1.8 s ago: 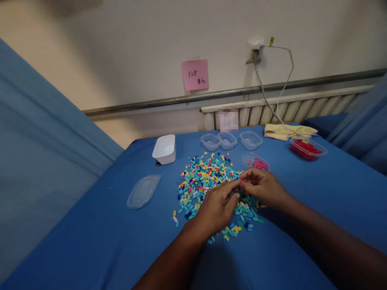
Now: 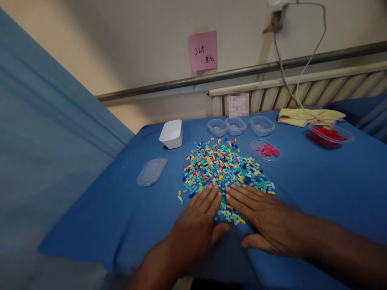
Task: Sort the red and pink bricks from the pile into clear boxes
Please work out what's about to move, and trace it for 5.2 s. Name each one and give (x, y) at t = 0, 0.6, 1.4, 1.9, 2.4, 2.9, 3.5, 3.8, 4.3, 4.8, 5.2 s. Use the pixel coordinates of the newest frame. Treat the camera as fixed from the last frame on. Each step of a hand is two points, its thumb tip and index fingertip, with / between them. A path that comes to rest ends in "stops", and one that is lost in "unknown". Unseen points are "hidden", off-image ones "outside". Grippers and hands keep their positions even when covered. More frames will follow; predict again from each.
left hand: (228, 228)/(225, 194) (220, 214)/(214, 187) (204, 179)/(212, 176) (207, 184)/(214, 182) (208, 186)/(214, 185) (204, 187)/(211, 190) (206, 188)/(209, 195) (211, 177)/(219, 178) (211, 169)/(218, 168) (213, 173)/(219, 175) (214, 172)/(221, 171)
right hand: (242, 249)/(224, 200) (242, 223)/(231, 189) (251, 184)/(241, 175) (251, 183)/(243, 179) (251, 182)/(243, 179) (251, 182)/(243, 180) (249, 184)/(240, 179) (227, 195)/(217, 189) (234, 180)/(225, 180) (225, 174)/(228, 177) (226, 172)/(230, 176)

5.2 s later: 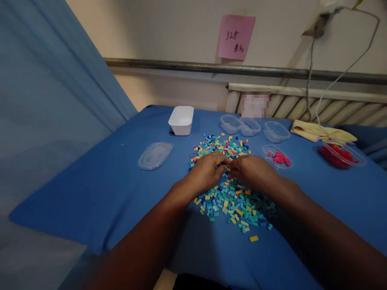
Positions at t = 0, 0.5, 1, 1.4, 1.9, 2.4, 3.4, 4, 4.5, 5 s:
small pink brick: (230, 168) (275, 153) hidden hidden hidden hidden hidden hidden hidden hidden
small pink brick: hidden hidden (231, 158) (232, 155) (260, 143) hidden hidden hidden hidden hidden
small pink brick: hidden hidden hidden hidden hidden hidden hidden hidden (233, 162) (228, 168)
left hand: (224, 167)/(232, 167) (226, 164)/(233, 164) (236, 157)/(233, 154) (237, 156)/(230, 151) (231, 163)/(233, 163) (230, 175)/(231, 176) (223, 159)/(227, 158) (222, 160)/(226, 160) stops
right hand: (235, 170)/(238, 175) (279, 152)/(276, 154) (234, 162)/(227, 156) (234, 158)/(231, 157) (259, 150)/(255, 146) (269, 150)/(263, 148) (240, 157)/(237, 157) (236, 167)/(235, 170) (238, 165)/(234, 166) (233, 170)/(231, 173)

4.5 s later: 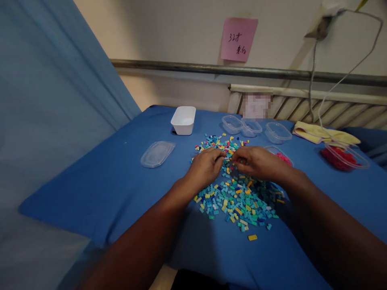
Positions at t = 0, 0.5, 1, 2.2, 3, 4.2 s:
pile of small multicolored bricks: (234, 184) (234, 184) (234, 184) (234, 184) (226, 179) (236, 178)
small pink brick: (233, 162) (227, 168) (275, 148) hidden hidden hidden
left hand: (223, 159)/(227, 159) (222, 161)/(227, 161) (224, 160)/(228, 161) (203, 136)/(202, 135) (203, 148)/(206, 146) (209, 171)/(213, 172)
right hand: (237, 165)/(233, 166) (233, 170)/(231, 172) (276, 149)/(272, 148) (283, 148)/(277, 148) (216, 188)/(210, 169) (268, 172)/(258, 172)

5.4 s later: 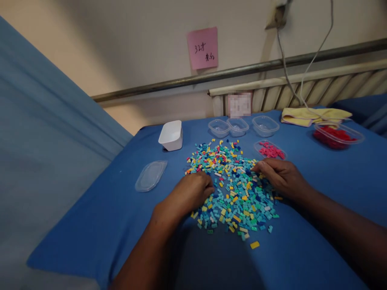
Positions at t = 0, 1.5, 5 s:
left hand: (213, 190)/(211, 193) (239, 183)/(238, 184) unknown
right hand: (258, 164)/(255, 174) (243, 188)/(234, 185) (265, 153)/(270, 139)

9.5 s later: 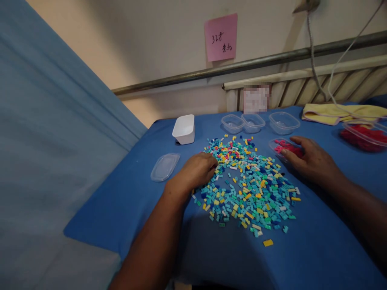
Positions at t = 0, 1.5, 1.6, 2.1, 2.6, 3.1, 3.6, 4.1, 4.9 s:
small pink brick: hidden (248, 166) (248, 167) (250, 168) (287, 146) hidden hidden hidden hidden
left hand: (213, 168)/(215, 171) (253, 166)/(247, 160) (253, 167)/(247, 161) (250, 167)/(250, 167) (241, 163)/(243, 164) (214, 149)/(216, 146) (237, 177)/(241, 168) (228, 178)/(233, 175) (209, 157)/(211, 158)
right hand: (283, 151)/(286, 139) (254, 170)/(248, 166) (253, 169)/(248, 166) (252, 170)/(244, 166) (287, 150)/(281, 149) (293, 154)/(287, 155) (252, 181)/(243, 162) (252, 197)/(238, 177) (276, 158)/(267, 168)

